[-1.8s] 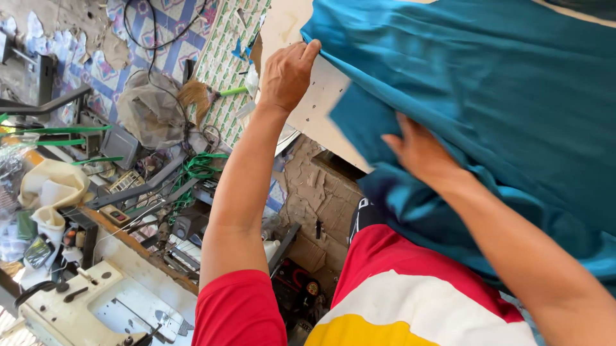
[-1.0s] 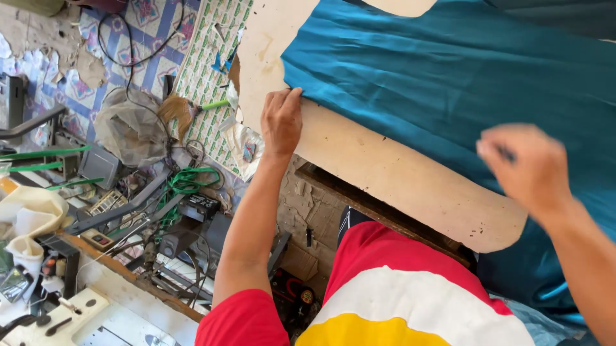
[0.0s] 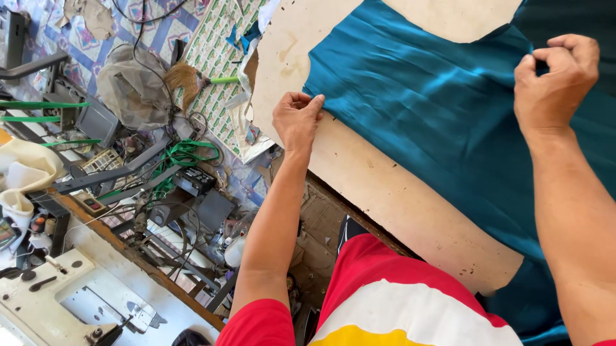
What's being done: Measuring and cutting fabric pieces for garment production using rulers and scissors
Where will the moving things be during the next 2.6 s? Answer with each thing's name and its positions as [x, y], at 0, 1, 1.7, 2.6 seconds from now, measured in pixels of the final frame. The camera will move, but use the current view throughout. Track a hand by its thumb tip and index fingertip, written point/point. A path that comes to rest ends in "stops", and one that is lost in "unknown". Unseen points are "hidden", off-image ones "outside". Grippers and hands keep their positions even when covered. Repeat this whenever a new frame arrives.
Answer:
teal satin fabric piece: [496, 144] [540, 160] [540, 160] [582, 201]
left hand: [321, 94]/[312, 102] [390, 80]/[392, 42] [390, 82]/[393, 42] [403, 117]/[402, 74]
right hand: [533, 58]/[536, 55] [461, 148]/[505, 112] [487, 160]/[563, 147] outside

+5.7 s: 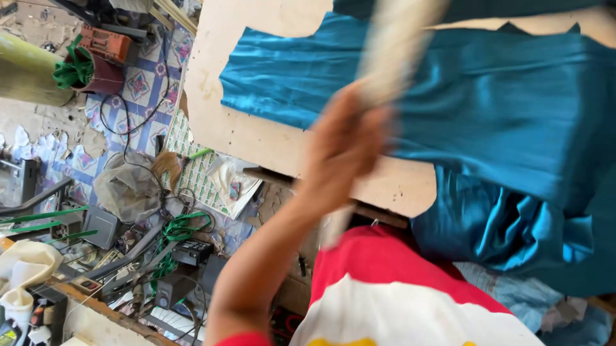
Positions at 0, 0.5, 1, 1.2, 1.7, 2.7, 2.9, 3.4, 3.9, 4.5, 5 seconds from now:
teal satin fabric piece: [448, 101] [439, 88] [417, 221] stops
L-shaped metal ruler: [390, 58] [234, 120] [301, 126] [303, 120] [205, 111] [194, 145] [191, 151] [213, 152] [283, 112] [262, 110] [266, 117]
wooden drawer: [356, 207] [356, 207] [356, 207] [356, 207] [335, 204] [325, 212] stops
small orange tailor's chalk: hidden hidden hidden hidden hidden hidden hidden hidden [368, 167] [307, 122] [306, 128]
left hand: [387, 126]/[395, 106] [252, 253]/[258, 260] [253, 235]/[256, 232] [237, 223]/[240, 221] [229, 230]/[229, 234] [218, 266]/[220, 253] [216, 271]/[219, 259] [222, 257]/[205, 245] [233, 227]/[224, 215] [218, 173]/[212, 157] [218, 176]/[214, 162]

